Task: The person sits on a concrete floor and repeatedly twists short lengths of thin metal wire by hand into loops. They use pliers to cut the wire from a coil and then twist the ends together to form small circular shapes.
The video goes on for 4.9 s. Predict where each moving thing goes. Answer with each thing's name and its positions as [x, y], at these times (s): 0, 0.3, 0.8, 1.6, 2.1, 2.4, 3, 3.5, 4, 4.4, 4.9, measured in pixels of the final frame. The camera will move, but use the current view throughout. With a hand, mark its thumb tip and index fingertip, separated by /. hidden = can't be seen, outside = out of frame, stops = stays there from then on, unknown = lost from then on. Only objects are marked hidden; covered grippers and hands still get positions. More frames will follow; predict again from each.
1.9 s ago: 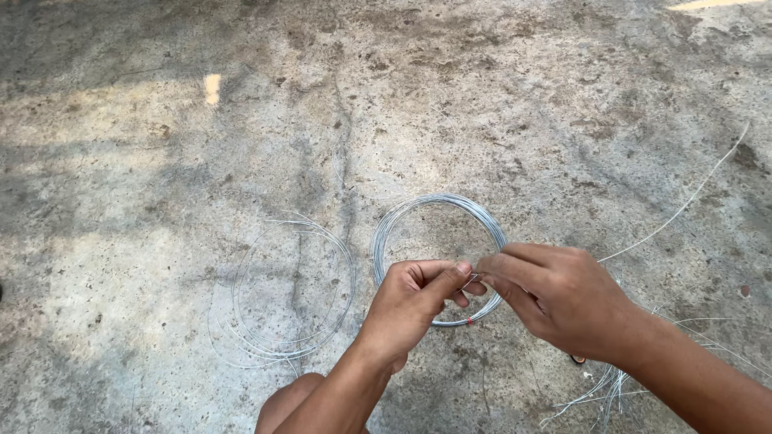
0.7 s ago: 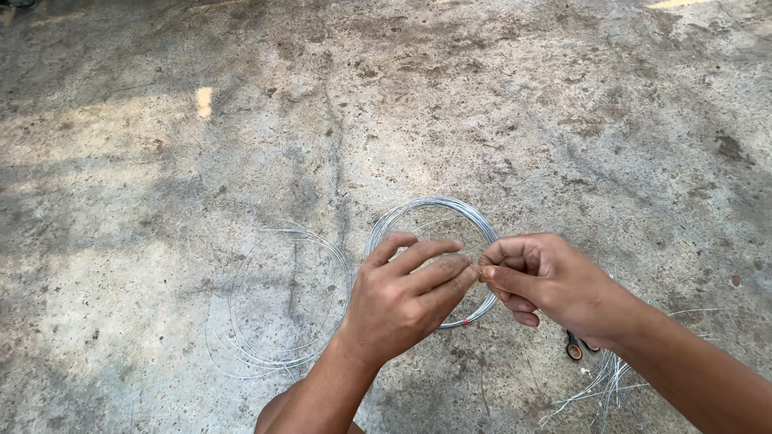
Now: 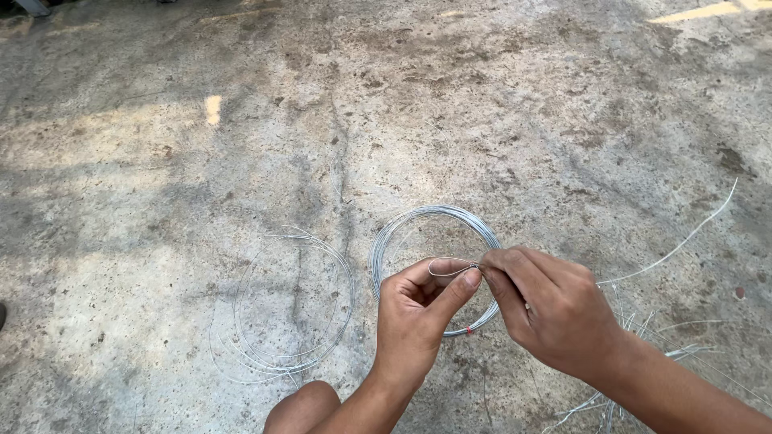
thin metal wire with a twisted loop: [478, 266] [477, 273] [462, 254] [473, 279] [484, 316] [478, 285] [451, 303] [459, 288] [470, 295] [460, 278] [464, 286]
left hand: [472, 280]/[474, 272] [472, 281]/[475, 276] [463, 264]/[460, 256] [471, 294]/[469, 277] [475, 312]/[482, 313] [450, 293]/[446, 255] [433, 290]/[440, 324] [455, 305]/[451, 293] [460, 304]/[468, 303] [427, 273]/[420, 252] [458, 290]/[467, 279]
right hand: [485, 276]/[489, 264] [482, 284]/[487, 269] [473, 264]/[469, 249] [486, 301]/[477, 284] [500, 327]/[487, 338] [494, 306]/[478, 308] [464, 314]/[460, 300] [472, 307]/[460, 291] [473, 309]/[467, 318] [471, 298]/[465, 292] [473, 300]/[463, 293]

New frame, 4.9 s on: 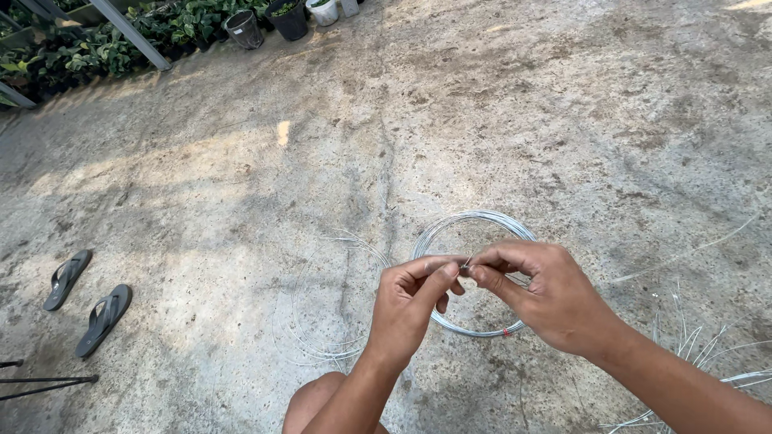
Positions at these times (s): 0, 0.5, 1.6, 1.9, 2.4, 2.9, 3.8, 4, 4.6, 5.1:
thin metal wire with a twisted loop: [466, 266] [476, 284] [469, 277] [473, 272] [468, 272] [469, 262] [473, 252] [532, 258] [573, 287] [592, 295]
left hand: [456, 268]/[470, 261] [469, 297]/[481, 277] [469, 278]/[469, 286] [468, 284]/[463, 272] [462, 273]/[468, 271] [463, 267]/[457, 275] [487, 268]/[483, 256] [528, 271]/[526, 258] [590, 281]/[605, 288] [592, 300]/[596, 306]
right hand: [473, 279]/[468, 275] [472, 289]/[481, 303] [476, 289]/[474, 271] [478, 282]/[475, 269] [481, 290]/[467, 283] [476, 271]/[476, 257] [479, 267]/[480, 255] [530, 228]/[543, 255] [585, 269]/[625, 286] [594, 296]/[586, 283]

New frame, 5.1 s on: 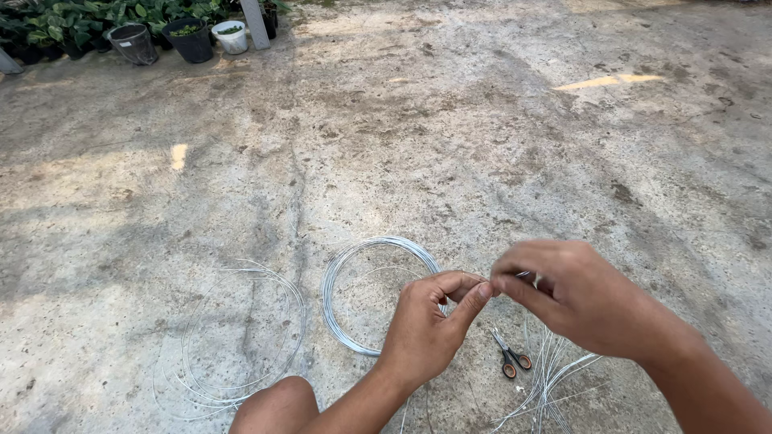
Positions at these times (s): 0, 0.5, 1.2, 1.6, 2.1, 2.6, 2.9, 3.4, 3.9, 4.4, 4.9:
thin metal wire with a twisted loop: [492, 287] [498, 312] [470, 294] [464, 319] [474, 329] [478, 328] [471, 316] [466, 315] stops
left hand: [492, 291]/[495, 298] [492, 318]/[483, 305] outside [457, 346]/[464, 323] [458, 342]/[462, 328] [468, 335]/[470, 333] [455, 325]/[463, 314] [461, 319]/[457, 317] [457, 324]/[451, 305] [460, 323]/[462, 317] [456, 332]/[459, 318]
right hand: [494, 286]/[487, 279] [512, 322]/[502, 310] [499, 303]/[492, 303] [476, 328]/[470, 343] [485, 342]/[470, 335] [486, 336]/[480, 329] [482, 317]/[481, 337] [476, 329]/[462, 324] [476, 325]/[469, 333] [477, 330]/[468, 315] [472, 328]/[464, 330]

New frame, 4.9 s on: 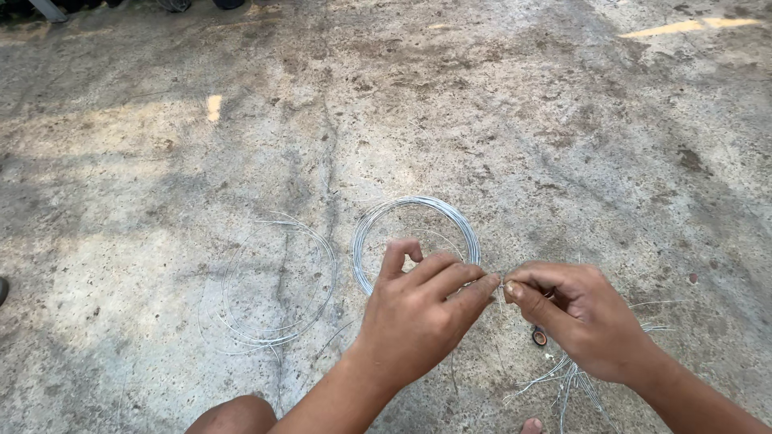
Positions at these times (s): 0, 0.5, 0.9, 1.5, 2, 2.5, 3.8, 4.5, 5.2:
thin metal wire with a twisted loop: [501, 285] [508, 288] [498, 300] [506, 281] [503, 291] [503, 292] [506, 278] stops
left hand: [489, 299]/[495, 285] [506, 296]/[500, 282] [490, 290]/[485, 309] [495, 290]/[493, 279] [494, 307]/[499, 291] [500, 299]/[496, 291] [503, 280]/[503, 271] [506, 292]/[498, 282] [505, 289]/[496, 273]
right hand: [507, 295]/[498, 297] [514, 296]/[500, 292] [506, 311]/[492, 297] [514, 292]/[498, 293] [514, 300]/[507, 294] [511, 300]/[497, 296] [523, 290]/[514, 276] [519, 288]/[514, 274] [528, 286]/[521, 286]

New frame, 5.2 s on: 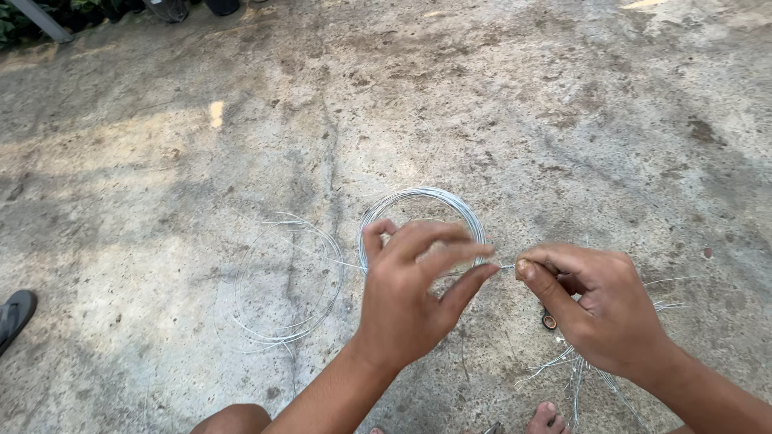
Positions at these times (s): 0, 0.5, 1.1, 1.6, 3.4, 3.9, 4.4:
thin metal wire with a twisted loop: [505, 266] [503, 265] [498, 262] [490, 258] [415, 278] [393, 284] [413, 298]
left hand: [495, 279]/[486, 263] [499, 265]/[494, 258] [452, 269]/[445, 253] [467, 283]/[462, 260] [405, 246]/[419, 255] [378, 243]/[398, 265] [401, 260]/[418, 290]
right hand: [521, 273]/[515, 274] [510, 275]/[508, 264] [517, 267]/[512, 259] [497, 257]/[494, 250] [525, 392]/[537, 383] unknown

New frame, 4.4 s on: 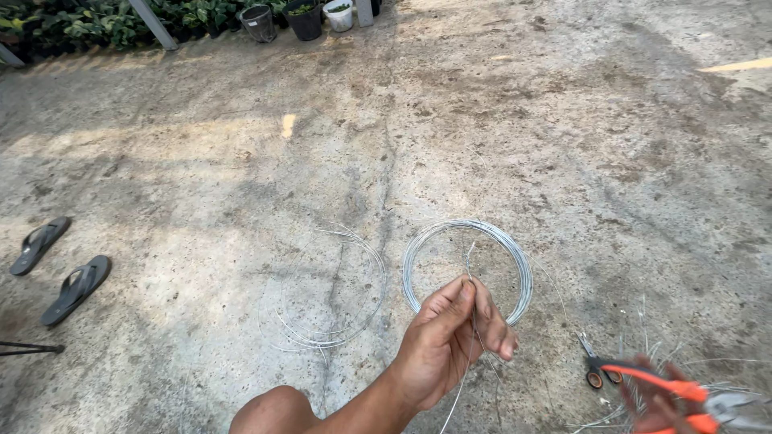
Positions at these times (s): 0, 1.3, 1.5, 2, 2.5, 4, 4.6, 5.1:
thin metal wire with a twisted loop: [473, 323] [574, 326] [567, 317] [595, 317] [648, 385] [633, 344] [627, 341] [629, 339]
orange-handled pliers: hidden [622, 326] [644, 317] [633, 348] [662, 365] [644, 349] [643, 352] [649, 357]
left hand: [464, 284]/[478, 316] [566, 342]/[575, 382] [560, 314]/[584, 352] [593, 330]/[601, 350] [621, 385]/[626, 381] [601, 363]/[608, 338] [602, 349]/[596, 341] [601, 352]/[599, 339]

